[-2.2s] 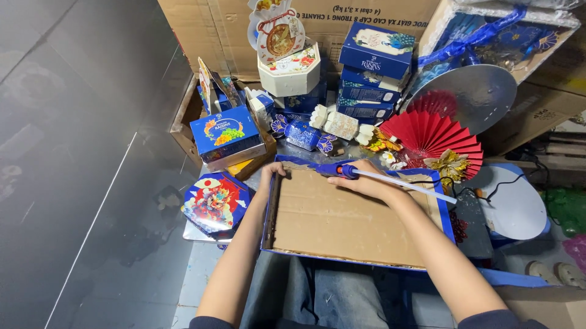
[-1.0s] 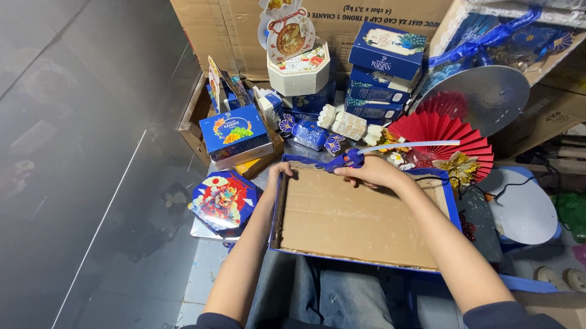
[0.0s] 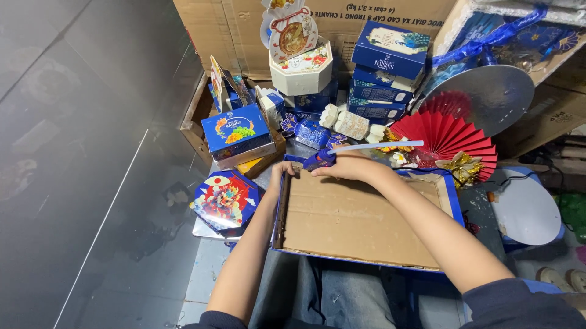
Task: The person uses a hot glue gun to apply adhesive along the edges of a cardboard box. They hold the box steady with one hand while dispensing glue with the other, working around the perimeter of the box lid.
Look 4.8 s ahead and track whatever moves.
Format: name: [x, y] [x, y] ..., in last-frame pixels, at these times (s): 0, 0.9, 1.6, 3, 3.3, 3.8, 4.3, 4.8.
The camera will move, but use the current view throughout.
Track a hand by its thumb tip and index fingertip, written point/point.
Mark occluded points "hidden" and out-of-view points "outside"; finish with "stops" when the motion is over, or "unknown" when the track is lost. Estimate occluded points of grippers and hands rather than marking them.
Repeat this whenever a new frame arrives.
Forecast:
blue hot glue gun: [321, 160] [327, 159] [322, 160] [335, 160] [352, 161] [334, 160] [337, 161] [341, 161]
left hand: [288, 167]/[292, 166] [294, 165]/[296, 164] [294, 164]/[294, 164] [296, 164]/[298, 163] [296, 165]/[297, 165] [295, 162]/[296, 161] [308, 166]/[309, 165] [301, 167]/[302, 167]
right hand: [305, 170]/[328, 172] [317, 178]/[334, 173] [320, 173]/[327, 162] [334, 173]/[343, 164] [351, 176]/[360, 169] [329, 174]/[343, 182] [345, 172]/[350, 177] [349, 175]/[351, 176]

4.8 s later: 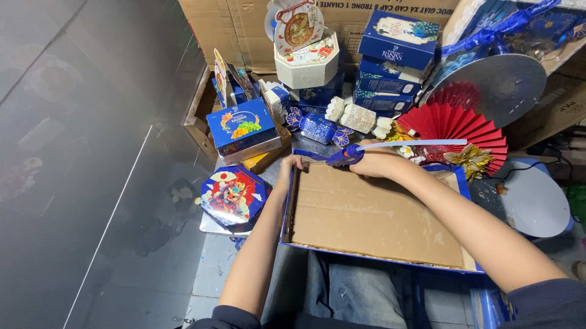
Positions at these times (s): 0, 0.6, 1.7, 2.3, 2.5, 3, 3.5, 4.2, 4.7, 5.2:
blue hot glue gun: [346, 155] [347, 157] [349, 158] [358, 161] [355, 159] [352, 160] [365, 159] [337, 161] [369, 161] [355, 169]
left hand: [305, 162]/[306, 162] [310, 161]/[312, 159] [315, 168]/[319, 168] [306, 160]/[311, 160] [307, 168]/[310, 168] [300, 161]/[303, 160] [302, 161]/[305, 161] [302, 162]/[306, 161] [312, 165]/[311, 141] [319, 171]/[320, 155]
right hand: [354, 169]/[357, 170] [353, 168]/[356, 166] [354, 171]/[364, 172] [360, 172]/[369, 170] [359, 169]/[368, 173] [355, 172]/[368, 179] [367, 178]/[380, 186] [329, 175]/[343, 184] [358, 177]/[363, 185] [350, 181]/[358, 185]

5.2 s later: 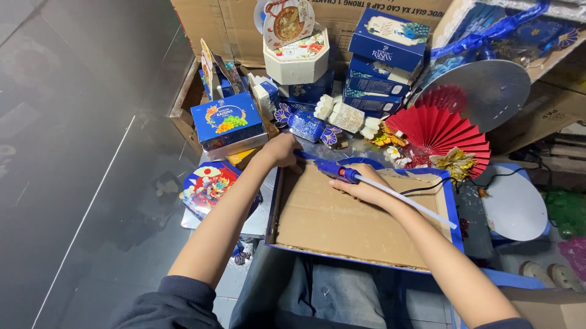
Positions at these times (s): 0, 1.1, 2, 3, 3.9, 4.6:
blue hot glue gun: [339, 171] [323, 161] [326, 161] [380, 170] [345, 167] [356, 167]
left hand: [303, 171]/[305, 155] [302, 172]/[303, 158] [301, 170]/[301, 156] [301, 171]/[301, 156] [313, 173]/[322, 163] [322, 181]/[324, 162]
right hand: [332, 183]/[341, 188] [313, 174]/[328, 182] [318, 176]/[332, 183] [372, 186]/[387, 194] [337, 182]/[349, 189] [350, 181]/[360, 173]

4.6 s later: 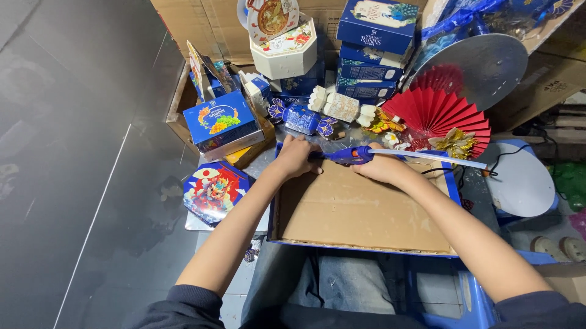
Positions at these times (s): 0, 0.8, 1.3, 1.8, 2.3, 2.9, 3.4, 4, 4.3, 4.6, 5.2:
blue hot glue gun: [352, 155] [345, 159] [309, 154] [312, 154] [308, 155] [312, 155] [325, 155] [373, 166] [374, 167] [375, 166] [356, 155]
left hand: [319, 172]/[319, 153] [296, 165]/[292, 154] [292, 164]/[289, 153] [291, 165]/[289, 153] [292, 165]/[289, 153] [294, 166]/[290, 154] [293, 166]/[290, 154] [293, 166]/[292, 153] [288, 167]/[286, 134] [334, 184]/[333, 150] [332, 185]/[331, 154]
right hand: [346, 170]/[356, 161] [335, 177]/[350, 183] [304, 168]/[312, 161] [313, 166]/[319, 169] [312, 163]/[315, 168] [317, 166]/[318, 166] [323, 165]/[330, 164] [366, 177]/[375, 184] [363, 178]/[375, 189] [362, 180]/[377, 191] [350, 169]/[365, 177]

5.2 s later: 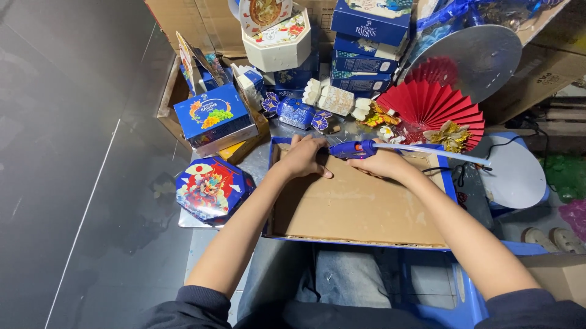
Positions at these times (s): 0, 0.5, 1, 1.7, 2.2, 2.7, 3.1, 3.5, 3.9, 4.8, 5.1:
blue hot glue gun: [353, 150] [354, 146] [374, 147] [362, 146] [413, 146] [369, 147] [405, 148] [453, 153] [487, 177] [415, 151] [415, 152]
left hand: [329, 180]/[328, 149] [327, 180]/[326, 149] [330, 179]/[328, 149] [329, 179]/[327, 150] [329, 178]/[327, 150] [329, 179]/[327, 151] [327, 177]/[327, 152] [334, 179]/[326, 153] [380, 186]/[380, 140] [377, 183]/[375, 152] [377, 182]/[375, 152]
right hand: [348, 164]/[363, 172] [344, 161]/[358, 152] [368, 161]/[381, 154] [353, 162]/[365, 154] [413, 167]/[429, 172] [365, 161]/[379, 169] [407, 164]/[420, 172] [442, 167]/[451, 176] [462, 182]/[461, 194] [405, 169]/[415, 173] [408, 168]/[421, 166]

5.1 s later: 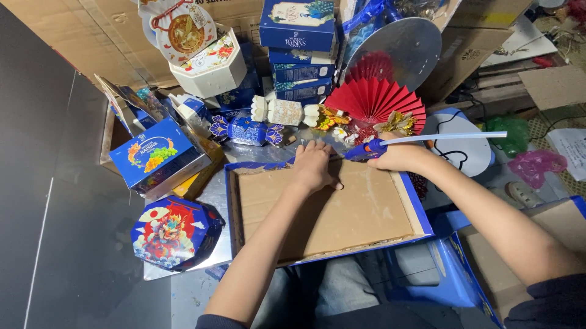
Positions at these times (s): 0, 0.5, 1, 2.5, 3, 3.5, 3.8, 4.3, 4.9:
blue hot glue gun: [367, 150] [385, 148] [406, 149] [406, 143] [405, 143] [396, 147] [385, 153] [374, 149] [376, 151]
right hand: [364, 167]/[375, 162] [389, 162]/[400, 164] [399, 163]/[409, 163] [393, 157]/[402, 164] [394, 155]/[405, 165] [386, 163]/[399, 174] [379, 170]/[396, 175] [370, 165]/[378, 162] [371, 169]/[383, 160]

